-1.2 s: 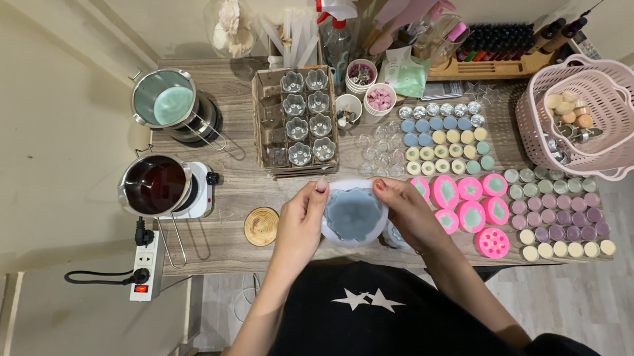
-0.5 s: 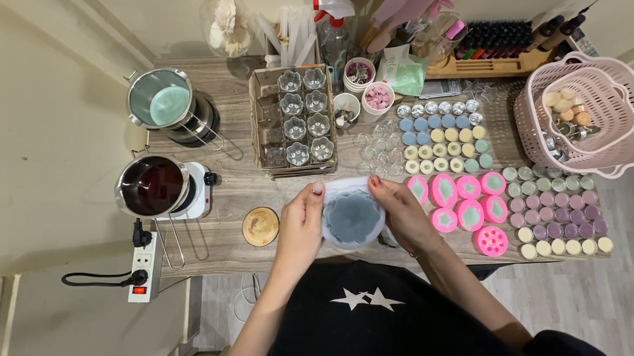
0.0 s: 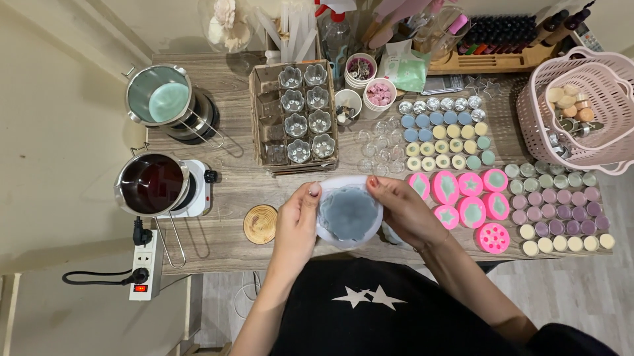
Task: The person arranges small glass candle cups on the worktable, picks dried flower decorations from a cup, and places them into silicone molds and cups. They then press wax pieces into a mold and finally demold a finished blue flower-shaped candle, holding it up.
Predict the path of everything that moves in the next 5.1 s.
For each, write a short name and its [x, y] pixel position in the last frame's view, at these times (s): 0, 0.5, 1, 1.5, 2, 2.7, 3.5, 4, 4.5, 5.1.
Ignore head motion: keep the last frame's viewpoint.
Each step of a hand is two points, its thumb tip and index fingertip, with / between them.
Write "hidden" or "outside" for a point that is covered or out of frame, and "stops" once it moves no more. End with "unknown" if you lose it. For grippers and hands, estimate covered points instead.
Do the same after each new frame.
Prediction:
pale lilac silicone flower mold: [349, 211] [347, 205] [339, 208] [332, 210] [333, 209] [334, 210] [342, 242] [333, 234] [327, 231] [338, 218]
blue flower-shaped candle: [349, 213] [348, 208] [339, 191] [334, 190] [336, 204] [335, 202] [338, 218] [355, 177] [404, 144] [409, 155]
left hand: [314, 188]/[330, 195] [314, 183]/[335, 187] [310, 184]/[325, 181] [307, 182]/[323, 177] [306, 179]/[331, 184] [309, 181]/[328, 187] [330, 204]/[343, 210] [334, 207]/[341, 220] [313, 200]/[323, 208] [305, 184]/[321, 187]
right hand: [373, 181]/[356, 196] [368, 177]/[349, 187] [366, 181]/[349, 181] [356, 194]/[338, 173] [348, 202]/[336, 183] [351, 208]/[339, 186] [365, 235]/[321, 211] [373, 185]/[341, 172] [432, 147]/[395, 135] [441, 155]/[405, 142]

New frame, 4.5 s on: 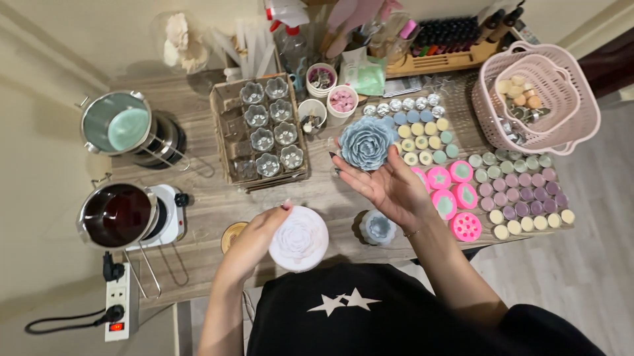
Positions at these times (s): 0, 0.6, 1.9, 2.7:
pale lilac silicone flower mold: [298, 238] [305, 225] [312, 230] [320, 221]
blue flower-shaped candle: [367, 143] [373, 153] [352, 162] [350, 161]
left hand: [286, 208]/[299, 215] [274, 194]/[293, 194] [299, 221]/[294, 230] [284, 197]/[281, 186]
right hand: [393, 144]/[358, 136] [402, 150]/[368, 141] [377, 176]/[344, 158] [365, 197]/[341, 161]

